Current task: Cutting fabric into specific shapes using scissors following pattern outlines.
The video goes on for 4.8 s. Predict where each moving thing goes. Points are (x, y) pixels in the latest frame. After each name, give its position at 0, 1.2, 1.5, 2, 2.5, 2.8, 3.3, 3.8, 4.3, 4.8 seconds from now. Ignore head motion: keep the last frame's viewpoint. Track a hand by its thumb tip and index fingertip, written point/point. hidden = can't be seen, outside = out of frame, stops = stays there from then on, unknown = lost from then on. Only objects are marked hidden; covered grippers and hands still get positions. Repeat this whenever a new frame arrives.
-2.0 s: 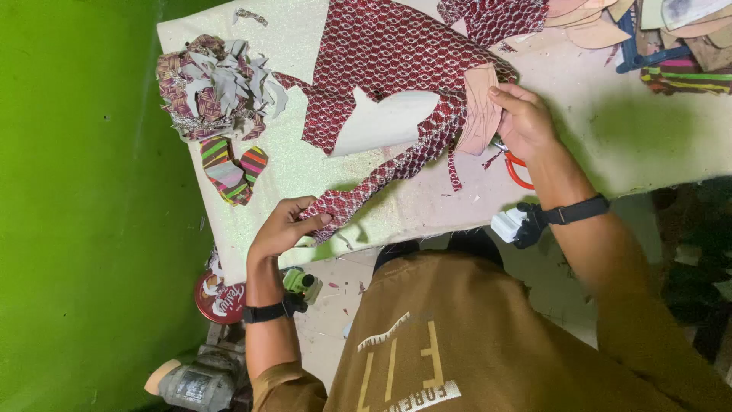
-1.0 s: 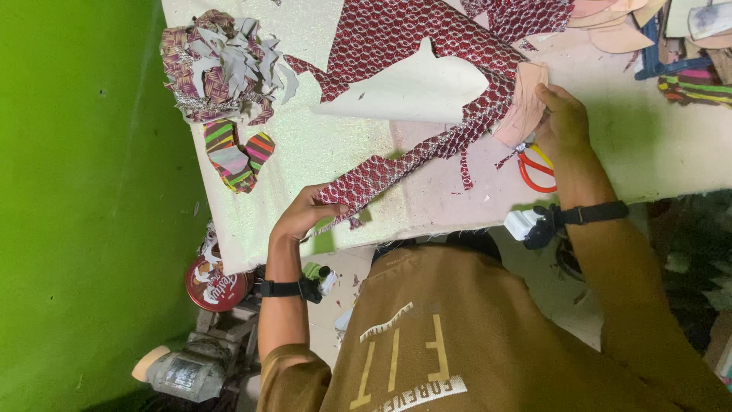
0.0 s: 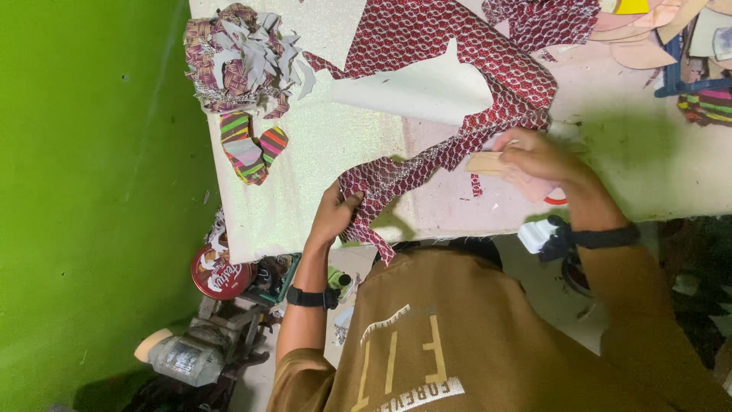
red patterned fabric sheet: (455, 78) (432, 78) (437, 78) (435, 79) (433, 75) (437, 75) (442, 78) stops
pink pattern template: (503, 167) (371, 185) (374, 186) (364, 191) (362, 188) (372, 195) (369, 197) (373, 189) (374, 196) (379, 209)
left hand: (360, 194)/(361, 183) (331, 186)/(355, 189) (354, 196)/(361, 191) (361, 201)/(358, 190) (356, 196)/(354, 185) (364, 206)/(364, 198) (357, 207)/(357, 197) (358, 197)/(361, 189) (321, 169)/(341, 197) (389, 187)/(394, 184)
right hand: (502, 158)/(497, 154) (372, 173)/(361, 167) (376, 180)/(369, 173) (366, 184)/(368, 177) (366, 181)/(367, 176) (383, 171)/(382, 162) (394, 190)/(383, 169) (394, 182)/(392, 171) (394, 180)/(386, 169) (394, 186)/(388, 177)

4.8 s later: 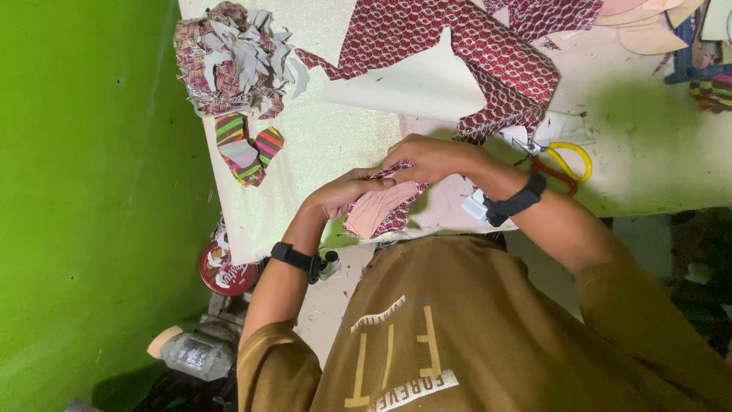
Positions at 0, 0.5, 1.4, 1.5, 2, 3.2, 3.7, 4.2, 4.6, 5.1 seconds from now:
red patterned fabric sheet: (444, 69) (447, 72) (468, 65) (469, 62) (467, 62) (452, 67) stops
pink pattern template: (380, 207) (388, 211) (401, 212) (407, 210) (401, 214) (412, 224) (415, 227) stops
scissors with red and yellow handles: (548, 157) (548, 157) (551, 159) (547, 159) (566, 211) (472, 240) stops
left hand: (389, 184)/(395, 181) (403, 197)/(409, 187) (415, 201)/(418, 189) (423, 200)/(427, 181) (416, 203)/(421, 182) (424, 210)/(427, 188) (427, 215)/(431, 194) stops
right hand: (394, 184)/(388, 174) (404, 190)/(395, 179) (559, 180)/(572, 159) (558, 176)/(570, 154) (571, 238)/(580, 222) (481, 233)/(459, 249) (494, 260)/(461, 248) (491, 259)/(458, 248) (503, 255)/(460, 247) (494, 261)/(460, 251)

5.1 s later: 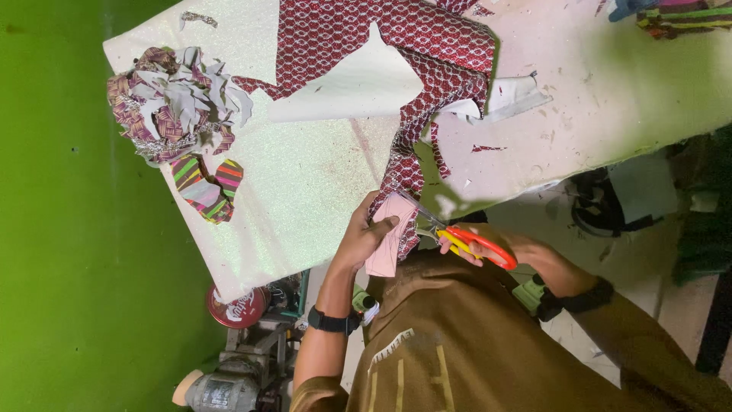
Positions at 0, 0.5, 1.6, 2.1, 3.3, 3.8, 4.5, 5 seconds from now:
pink pattern template: (389, 235) (389, 235) (383, 238) (385, 238) (387, 241) (387, 243) (387, 248) (388, 253)
left hand: (396, 220)/(393, 193) (399, 222)/(394, 192) (392, 224)/(385, 198) (394, 222)/(396, 211) (396, 227)/(398, 204) (395, 229)/(397, 205) (398, 236)/(388, 207) (400, 242)/(399, 217)
right hand: (470, 250)/(440, 243) (483, 243)/(442, 248) (459, 254)/(447, 253) (463, 257)/(446, 251) (454, 231)/(448, 247) (456, 231)/(450, 248) (459, 221)/(449, 244) (458, 219)/(448, 244)

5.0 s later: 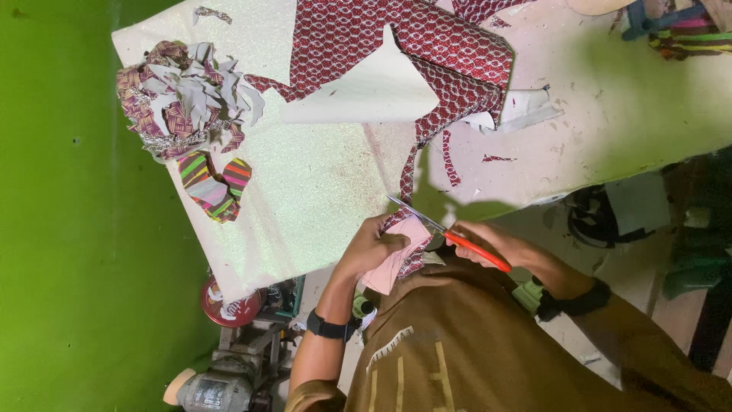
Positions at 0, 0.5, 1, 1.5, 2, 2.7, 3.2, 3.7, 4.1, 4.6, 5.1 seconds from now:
red patterned fabric sheet: (392, 64) (404, 44) stops
pink pattern template: (393, 253) (392, 237) (404, 185) (416, 186) (400, 172) (422, 169) (424, 178) (386, 136) (363, 142) (363, 154) (377, 155)
scissors with red and yellow handles: (448, 235) (460, 216) (501, 143) (478, 151) (442, 156) (466, 152) (515, 147) (498, 169) (517, 193) (480, 219) (472, 208)
left hand: (406, 243)/(406, 218) (401, 222)/(400, 198) (412, 162)/(405, 128) (420, 159)/(411, 130) (406, 152)/(396, 136) (436, 185)/(434, 165) (433, 188)/(432, 169) (393, 143)/(381, 116) (371, 145)/(356, 119) (373, 155)/(364, 135) (383, 160)/(388, 167)
right hand: (464, 222)/(452, 246) (465, 228)/(457, 229) (489, 184)/(477, 147) (464, 202)/(469, 146) (426, 206)/(443, 161) (447, 199)/(450, 153) (482, 192)/(496, 153) (491, 196)/(501, 176) (513, 209)/(516, 189) (478, 238)/(474, 225) (466, 228)/(466, 205)

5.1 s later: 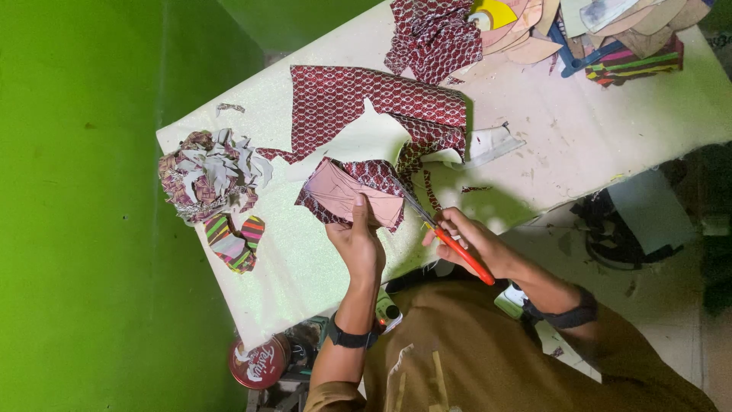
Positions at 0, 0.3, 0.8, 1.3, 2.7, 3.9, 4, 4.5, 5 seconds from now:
scissors with red and yellow handles: (440, 231) (443, 229) (444, 232) (444, 236) (443, 242) stops
left hand: (358, 198)/(363, 204) (363, 194)/(366, 196) (367, 194)/(364, 202) (364, 195)/(352, 184) (364, 200)/(355, 192) (365, 204)/(356, 195) (366, 204)/(355, 193) (369, 206)/(358, 194) (367, 208)/(360, 203)
right hand: (437, 249)/(435, 229) (439, 250)/(442, 226) (443, 253)/(444, 231) (443, 256)/(444, 239) (439, 258)/(445, 241) (438, 261)/(443, 244) (437, 264)/(444, 244) (442, 264)/(446, 246) (448, 262)/(443, 254)

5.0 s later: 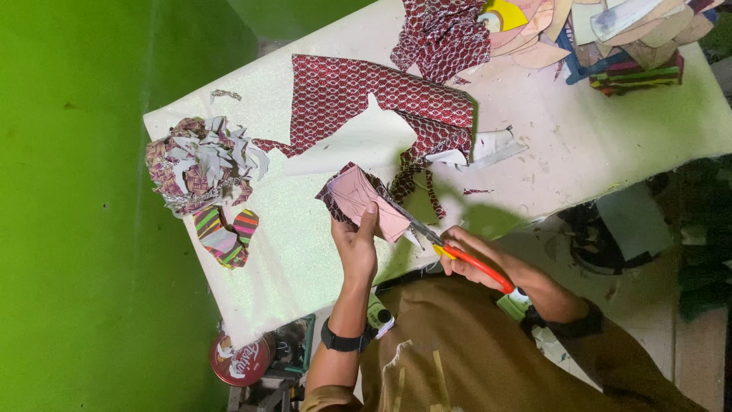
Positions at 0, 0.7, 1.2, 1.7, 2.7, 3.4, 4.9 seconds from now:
pink pattern template: (367, 203) (375, 206) (376, 205) (374, 205) (384, 205) (386, 207) (395, 218)
scissors with red and yellow handles: (446, 247) (446, 246) (438, 244) (437, 244) (432, 240) (433, 238) (434, 214)
left hand: (372, 206)/(364, 201) (379, 209)/(373, 203) (378, 205)/(372, 197) (376, 205)/(366, 193) (388, 204)/(378, 187) (389, 207)/(381, 193) (391, 213)/(387, 208)
right hand: (452, 263)/(445, 255) (449, 253)/(445, 254) (434, 257)/(441, 246) (432, 261)/(444, 247) (428, 256)/(435, 242) (428, 253)/(433, 236) (426, 235)/(432, 210)

